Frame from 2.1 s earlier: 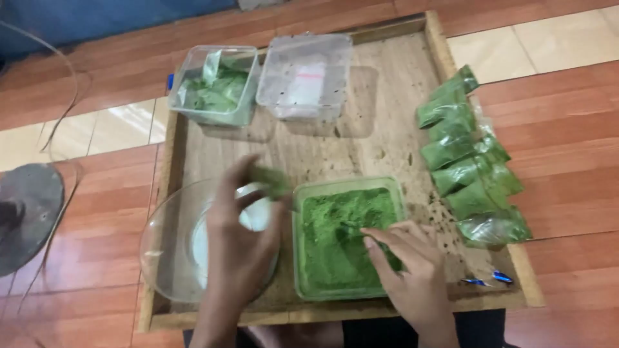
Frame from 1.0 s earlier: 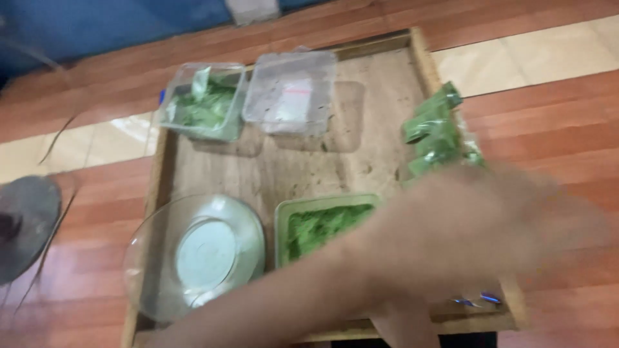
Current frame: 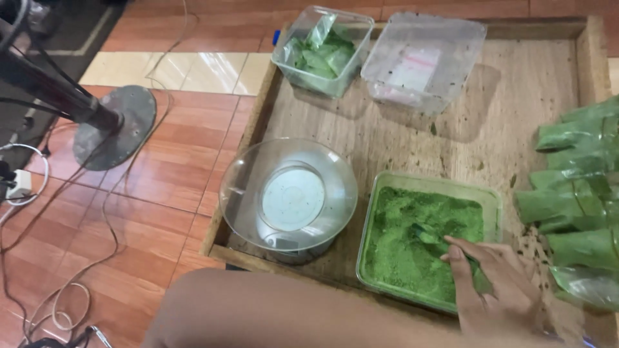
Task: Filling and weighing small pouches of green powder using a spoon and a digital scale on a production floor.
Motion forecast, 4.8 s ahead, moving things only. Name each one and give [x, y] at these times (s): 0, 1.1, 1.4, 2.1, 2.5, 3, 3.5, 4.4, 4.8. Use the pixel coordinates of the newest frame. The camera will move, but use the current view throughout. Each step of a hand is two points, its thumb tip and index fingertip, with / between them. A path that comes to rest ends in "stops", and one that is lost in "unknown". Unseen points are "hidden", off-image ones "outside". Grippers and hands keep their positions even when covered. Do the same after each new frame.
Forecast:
green plastic spoon: [441, 242] [436, 258] [437, 259] [437, 238] [440, 243] [438, 242] [439, 247] [443, 248] [499, 277]
small green powder pouch: hidden hidden [348, 38] [326, 157] [305, 202] [339, 258] [366, 276] [372, 272] [394, 263]
left hand: [489, 130]/[524, 110] [338, 59]/[344, 63] [351, 42]/[347, 19] [318, 192]/[335, 124] [260, 181]/[344, 187] [357, 306]/[344, 215] [390, 330]/[363, 235] [393, 308]/[370, 241] [410, 292]/[414, 238]
right hand: [453, 252]/[462, 234] [455, 277]/[445, 257] [445, 281]/[443, 261] [445, 248]/[439, 234] [447, 253]/[441, 236] [445, 247]/[440, 233] [448, 254]/[446, 242] [452, 259]/[450, 243] [541, 303]/[514, 283]

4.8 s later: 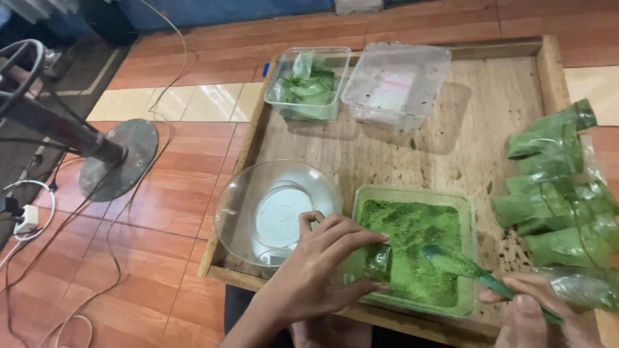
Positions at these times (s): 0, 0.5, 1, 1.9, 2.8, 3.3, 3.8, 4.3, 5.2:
green plastic spoon: [484, 277] [455, 282] [456, 289] [460, 280] [473, 276] [457, 282] [462, 286] [465, 283] [432, 271]
small green powder pouch: [369, 263] [393, 253] [403, 249] [407, 246] [411, 249] [424, 263] [422, 265] [415, 267] [351, 227]
left hand: [386, 289]/[385, 239] [404, 273]/[414, 230] [408, 269]/[424, 224] [412, 264]/[427, 223] [414, 265]/[431, 227] [427, 278]/[441, 234] [427, 290]/[429, 240] [420, 290]/[422, 244] [361, 252]/[361, 201]
right hand: [523, 299]/[499, 283] outside/[462, 289] [471, 327]/[467, 299] [467, 311]/[464, 286] [500, 282]/[479, 271] [483, 294]/[457, 266] [477, 315]/[464, 283] [484, 311]/[473, 293] [436, 278]/[438, 264]

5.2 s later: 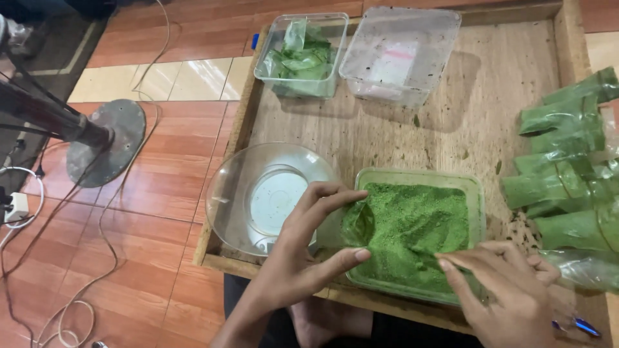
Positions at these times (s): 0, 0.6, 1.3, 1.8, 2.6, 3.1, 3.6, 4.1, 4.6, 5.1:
green plastic spoon: [440, 262] [435, 264] [505, 254] [453, 263] [439, 249] [438, 253] [437, 252] [487, 243] [487, 245] [510, 266]
small green powder pouch: [355, 224] [366, 246] [399, 243] [412, 250] [352, 213] [351, 207] [356, 217] [386, 227] [409, 234] [391, 226]
left hand: [367, 252]/[366, 194] [383, 279]/[384, 209] [419, 269]/[411, 219] [428, 271]/[428, 224] [360, 234]/[360, 187] [361, 232]/[351, 180] [374, 245]/[363, 191] [409, 256]/[396, 206] [425, 261]/[418, 207] [413, 247]/[400, 205]
right hand: [444, 269]/[446, 255] [446, 256]/[443, 261] [539, 247]/[530, 250] [465, 267]/[456, 255] [451, 254]/[452, 245] [443, 260]/[443, 246] [444, 249]/[440, 246] [512, 232]/[513, 227] [507, 244]/[506, 241] [530, 276]/[528, 262]

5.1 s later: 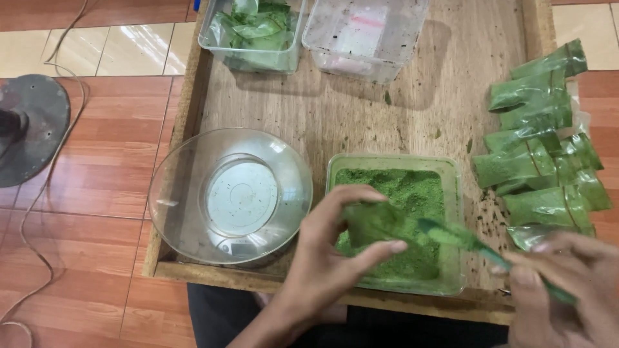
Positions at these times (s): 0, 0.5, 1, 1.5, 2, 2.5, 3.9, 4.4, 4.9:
green plastic spoon: [488, 252] [453, 252] [414, 249] [440, 235] [470, 228] [474, 230] [415, 236] stops
small green powder pouch: [373, 224] [332, 210] [346, 231] [351, 228] [365, 224] [394, 229] [338, 214] [342, 214] [349, 217]
left hand: [399, 247]/[382, 200] [355, 235]/[333, 187] [371, 257]/[345, 205] [374, 255]/[355, 201] [392, 253]/[374, 198] [410, 254]/[402, 199] [341, 243]/[350, 192] [355, 247]/[349, 191] [360, 250]/[354, 193]
right hand: [508, 261]/[506, 247] [453, 257]/[456, 240] [423, 249]/[420, 240] [454, 235]/[450, 227] [493, 221]/[496, 212] [499, 221]/[499, 217] [419, 245]/[418, 235] [420, 250]/[418, 235] [422, 243]/[421, 231]

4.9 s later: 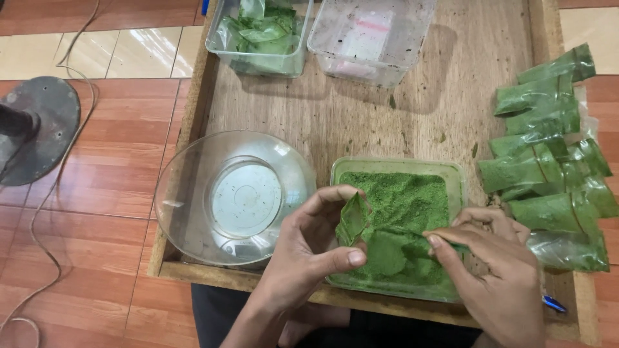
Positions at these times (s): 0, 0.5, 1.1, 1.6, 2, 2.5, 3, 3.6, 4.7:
green plastic spoon: [422, 239] [419, 249] [455, 249] [485, 245] [446, 258] [499, 243] [429, 238] [410, 245] [489, 238]
small green powder pouch: [353, 220] [352, 220] [369, 236] [385, 242] [402, 243] [376, 235] [359, 225] [335, 228] [385, 229]
left hand: [364, 253]/[358, 197] [368, 251]/[358, 197] [389, 266]/[377, 211] [408, 271]/[400, 213] [417, 268]/[411, 216] [394, 257]/[380, 206] [381, 253]/[360, 198] [313, 245]/[353, 200] [409, 253]/[396, 204]
right hand: [427, 247]/[426, 235] [426, 256]/[426, 243] [470, 241]/[464, 239] [513, 233]/[508, 237] [454, 259]/[447, 247] [516, 255]/[515, 241] [437, 241]/[437, 233] [419, 247]/[416, 239] [519, 233]/[516, 234]

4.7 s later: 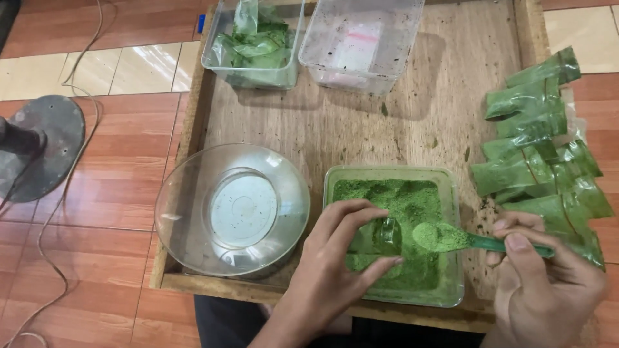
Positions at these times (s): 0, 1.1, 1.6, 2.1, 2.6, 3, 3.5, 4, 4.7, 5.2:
green plastic spoon: [479, 242] [493, 254] [459, 236] [423, 237] [460, 269] [438, 313] [383, 283] [364, 275] [390, 246] [369, 249]
small green powder pouch: [377, 236] [335, 227] [228, 197] [247, 174] [252, 180] stops
left hand: [399, 260]/[384, 211] [319, 230]/[353, 205] [251, 211]/[225, 178] [259, 188]/[220, 158] [281, 327]/[284, 320] [298, 302]/[296, 289] [298, 291]/[302, 264] [306, 295]/[311, 266] stops
right hand: [508, 236]/[505, 237] [520, 285]/[517, 251] [475, 245]/[464, 244] [434, 251]/[437, 234] [466, 283]/[464, 261] [442, 318]/[443, 308] [384, 292]/[375, 278] [353, 284]/[351, 276] [392, 253]/[386, 240] [376, 255]/[367, 243]

